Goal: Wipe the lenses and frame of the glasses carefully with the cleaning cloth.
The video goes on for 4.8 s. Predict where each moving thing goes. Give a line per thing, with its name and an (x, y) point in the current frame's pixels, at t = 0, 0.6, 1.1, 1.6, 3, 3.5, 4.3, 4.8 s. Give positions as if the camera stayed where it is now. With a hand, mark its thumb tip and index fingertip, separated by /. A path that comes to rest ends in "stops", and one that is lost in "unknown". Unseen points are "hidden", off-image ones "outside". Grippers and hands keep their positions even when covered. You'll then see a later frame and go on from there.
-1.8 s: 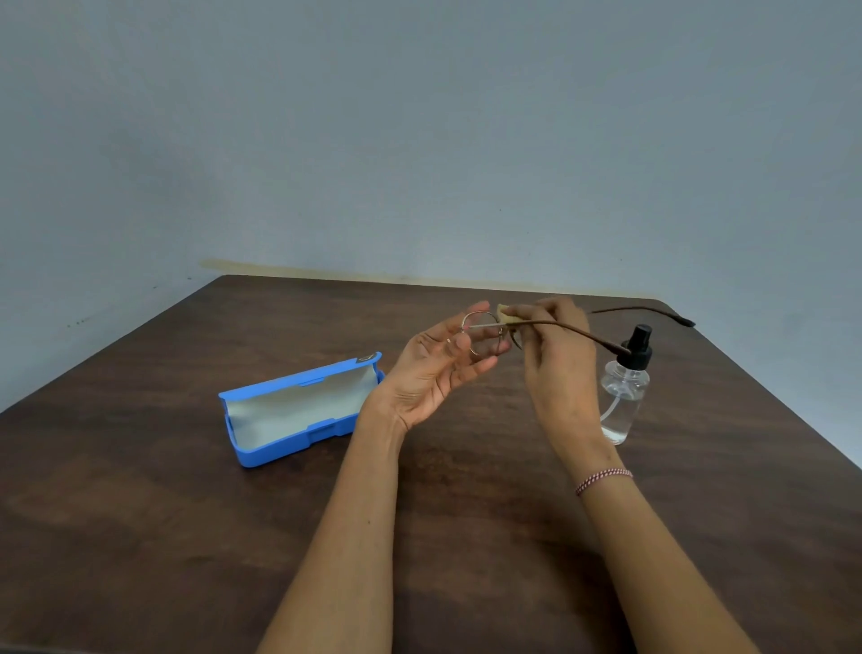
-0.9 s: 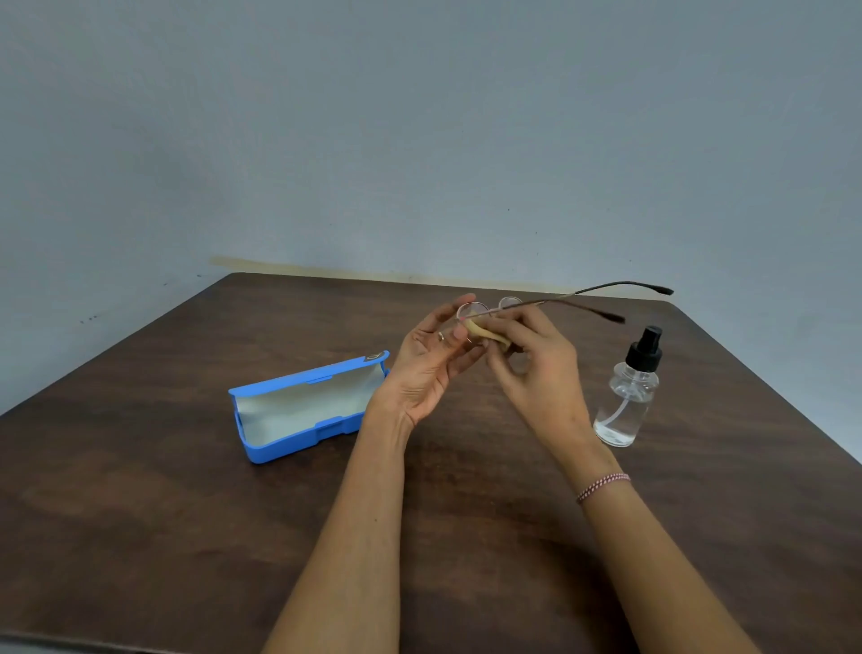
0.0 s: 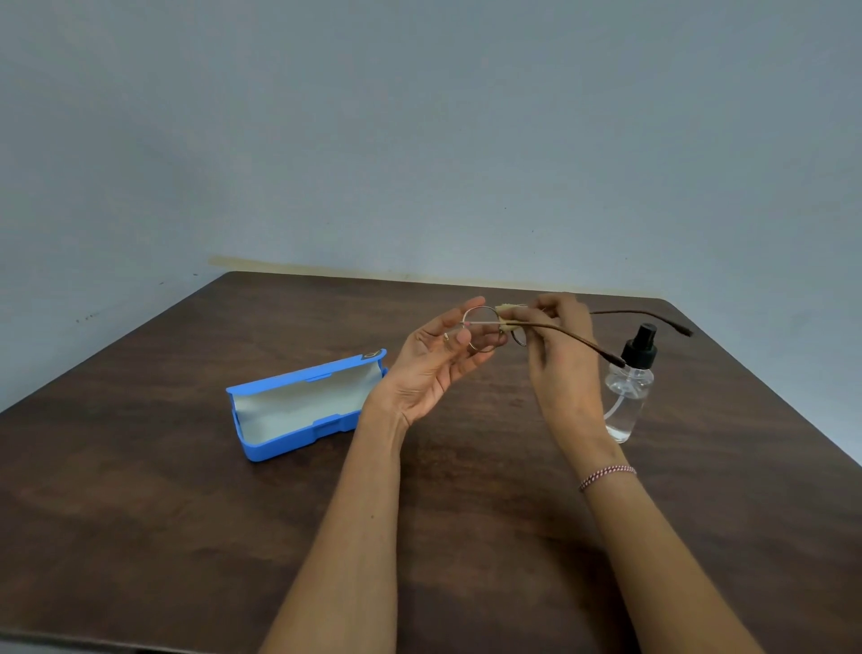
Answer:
round wire-frame glasses: (506, 325) (506, 326) (501, 320) (484, 305) (459, 315) (451, 318) (481, 334) (475, 338)
yellow cleaning cloth: (508, 314) (509, 314) (486, 323) (475, 327) (461, 340) (479, 329) (495, 317) (489, 321)
left hand: (477, 333)/(489, 300) (478, 333)/(490, 301) (480, 334)/(486, 302) (463, 318)/(470, 294) (474, 332)/(485, 312) (474, 314)/(482, 296) (504, 342)/(512, 329) (494, 340)/(507, 326)
right hand: (530, 329)/(505, 309) (528, 329)/(509, 301) (494, 333)/(482, 302) (487, 341)/(477, 313) (468, 351)/(458, 319) (493, 337)/(481, 315) (517, 339)/(495, 307) (507, 336)/(485, 309)

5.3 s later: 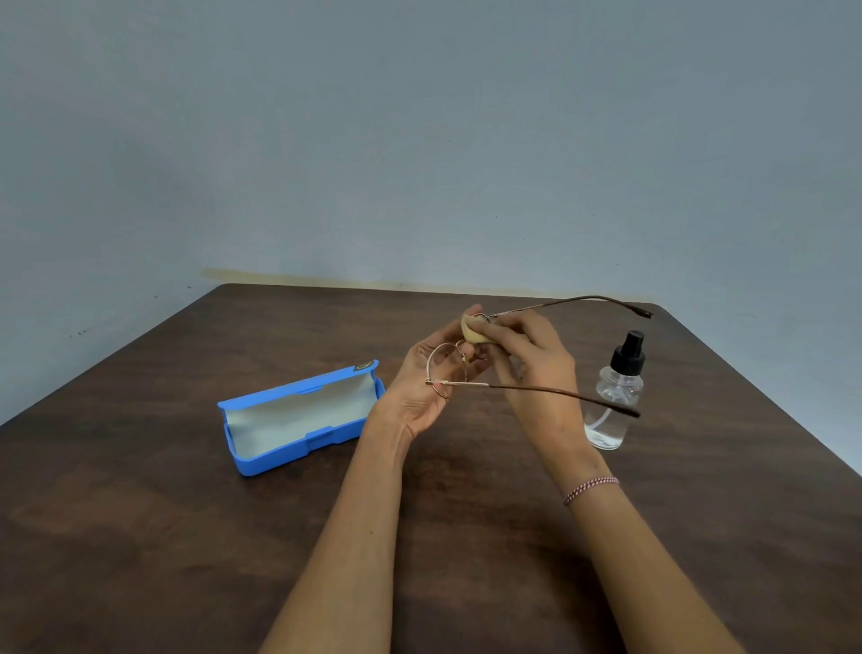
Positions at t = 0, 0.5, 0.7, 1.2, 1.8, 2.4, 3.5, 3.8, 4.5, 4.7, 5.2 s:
yellow cleaning cloth: (474, 330) (484, 324) (486, 331) (479, 332) (477, 336) (477, 345) (476, 340) (490, 338) (489, 342) (481, 334) (484, 343)
left hand: (486, 346)/(490, 310) (486, 348)/(490, 311) (482, 346)/(488, 310) (487, 349)/(490, 316) (476, 346)/(485, 318) (468, 344)/(474, 315) (465, 344)/(472, 306) (474, 346)/(482, 313) (472, 344)/(470, 329) (477, 348)/(485, 315) (465, 337)/(469, 309)
right hand: (492, 345)/(476, 317) (497, 340)/(485, 310) (494, 342)/(487, 319) (489, 342)/(480, 319) (484, 345)/(471, 326) (488, 344)/(473, 337) (481, 349)/(472, 330) (491, 341)/(482, 320) (493, 349)/(483, 323) (494, 347)/(480, 315) (487, 358)/(481, 331)

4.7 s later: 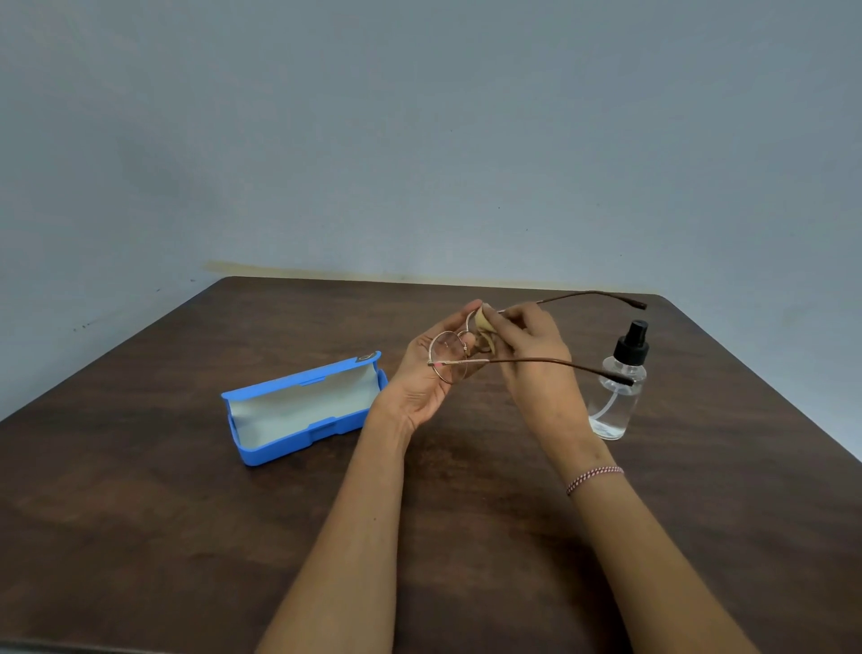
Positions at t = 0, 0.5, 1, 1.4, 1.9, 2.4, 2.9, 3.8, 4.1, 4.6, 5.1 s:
round wire-frame glasses: (461, 333) (451, 326) (466, 333) (478, 340) (462, 328) (444, 317) (441, 312) (473, 315) (498, 310) (494, 334) (489, 337)
yellow cleaning cloth: (483, 325) (487, 334) (496, 325) (506, 322) (489, 333) (468, 320) (473, 317) (506, 314) (533, 303) (521, 315) (537, 303)
left hand: (480, 339)/(488, 305) (468, 327)/(472, 299) (481, 340)/(489, 310) (493, 354)/(496, 320) (478, 336)/(483, 308) (458, 318)/(459, 294) (454, 312)/(463, 297) (487, 321)/(512, 327) (486, 311)/(505, 313) (449, 303)/(476, 288) (451, 313)/(473, 292)
right hand: (497, 337)/(483, 306) (490, 349)/(484, 322) (499, 334)/(495, 318) (503, 312)/(518, 314) (482, 338)/(483, 319) (479, 338)/(468, 313) (477, 334)/(476, 311) (516, 318)/(509, 304) (542, 307)/(535, 306) (541, 323)/(524, 315) (538, 303)/(532, 292)

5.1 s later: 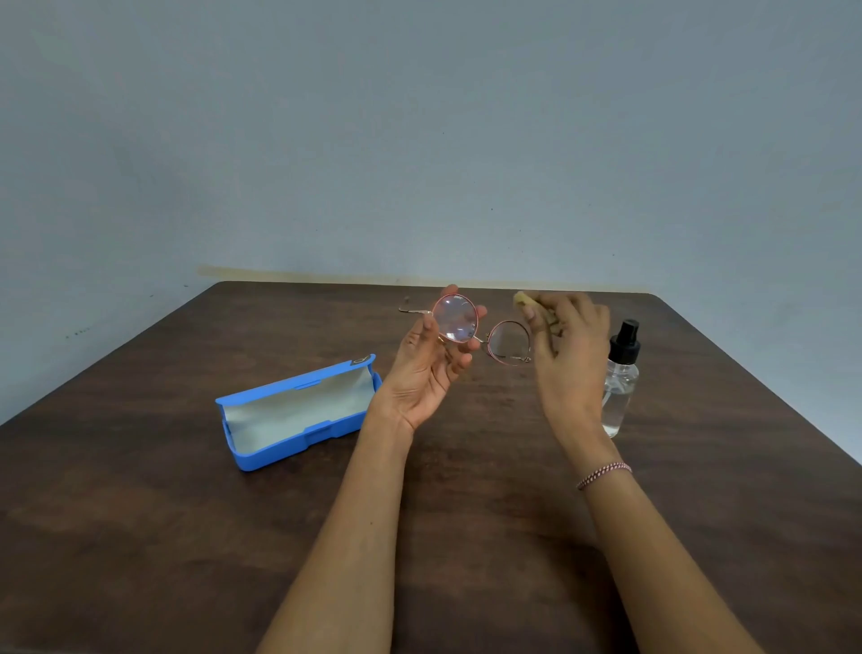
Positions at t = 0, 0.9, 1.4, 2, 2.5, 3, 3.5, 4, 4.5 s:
round wire-frame glasses: (482, 338) (465, 345) (463, 344) (459, 338) (461, 338) (471, 344) (467, 339) (479, 344) (478, 343)
yellow cleaning cloth: (529, 303) (465, 318) (469, 318) (463, 318) (463, 319) (466, 332) (457, 343) (460, 327) (462, 322)
left hand: (444, 315)/(466, 294) (460, 327)/(480, 299) (464, 335)/(478, 302) (474, 347)/(482, 313) (474, 345)/(481, 309) (460, 328)/(465, 296) (443, 316)/(454, 298) (456, 315)/(467, 291) (457, 316)/(470, 297)
right hand: (530, 303)/(524, 293) (478, 334)/(469, 304) (477, 332)/(472, 304) (487, 336)/(465, 308) (481, 333)/(466, 305) (465, 341)/(460, 313) (458, 354)/(457, 336) (464, 342)/(457, 315) (470, 339)/(459, 311)

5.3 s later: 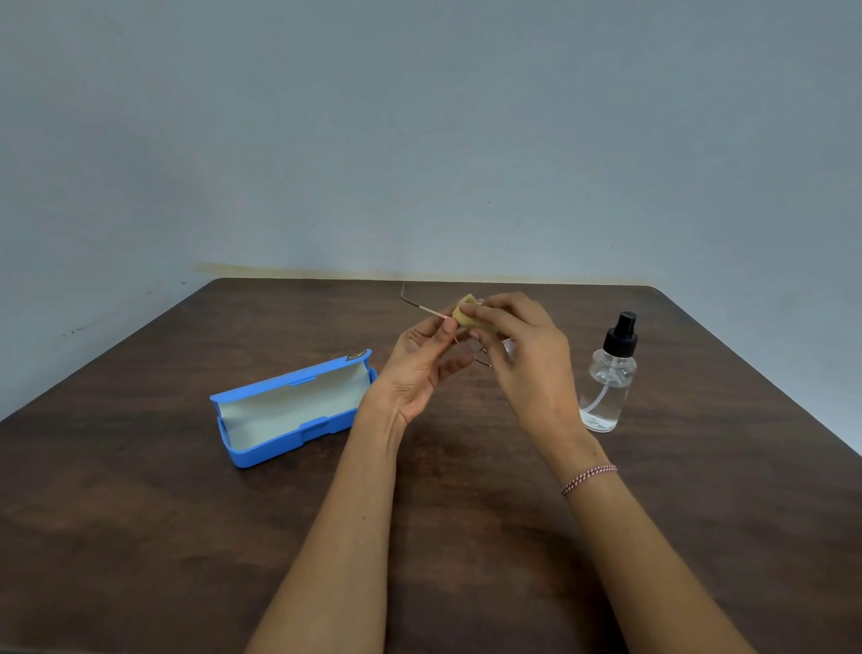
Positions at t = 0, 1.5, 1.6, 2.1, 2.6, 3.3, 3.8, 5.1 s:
round wire-frame glasses: (475, 340) (454, 320) (453, 319) (463, 322) (474, 326) (472, 321) (471, 312) (457, 309)
yellow cleaning cloth: (466, 313) (515, 326) (511, 331) (517, 316) (526, 312) (524, 309) (449, 317) (457, 324)
left hand: (468, 323)/(477, 305) (417, 299)/(424, 276) (415, 297)/(421, 275) (417, 298)/(429, 272) (425, 314)/(449, 290) (436, 314)/(450, 282) (449, 322)/(458, 283) (426, 305)/(437, 278)
right hand: (476, 328)/(466, 303) (517, 321)/(518, 301) (511, 330)/(512, 311) (514, 319)/(514, 303) (523, 309)/(519, 294) (524, 315)/(522, 288) (457, 327)/(454, 299) (466, 336)/(455, 309)

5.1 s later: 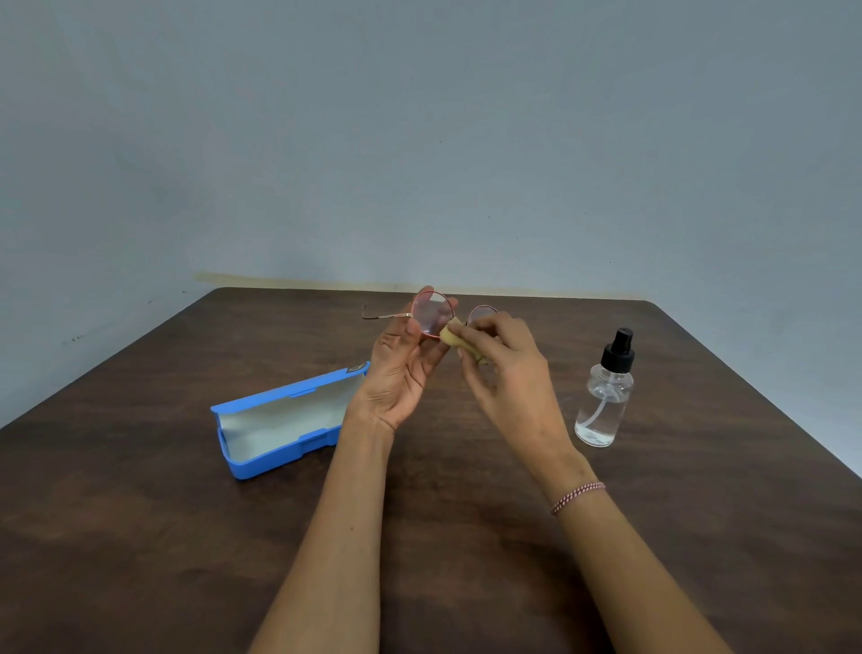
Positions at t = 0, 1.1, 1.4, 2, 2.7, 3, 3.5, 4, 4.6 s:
yellow cleaning cloth: (457, 338) (470, 336) (478, 339) (490, 317) (501, 324) (504, 329) (504, 328) (493, 331) (497, 322)
left hand: (427, 320)/(437, 292) (426, 318)/(438, 289) (420, 315)/(435, 287) (425, 318)/(444, 292) (410, 314)/(430, 285) (413, 309)/(433, 293) (472, 335)/(496, 321) (479, 339)/(489, 312) (489, 351)/(496, 315)
right hand: (465, 350)/(455, 323) (480, 347)/(470, 322) (482, 348)/(473, 324) (504, 330)/(495, 300) (499, 324)/(504, 302) (499, 328)/(503, 309) (500, 327)/(505, 311) (489, 330)/(495, 314) (493, 334)/(499, 319)

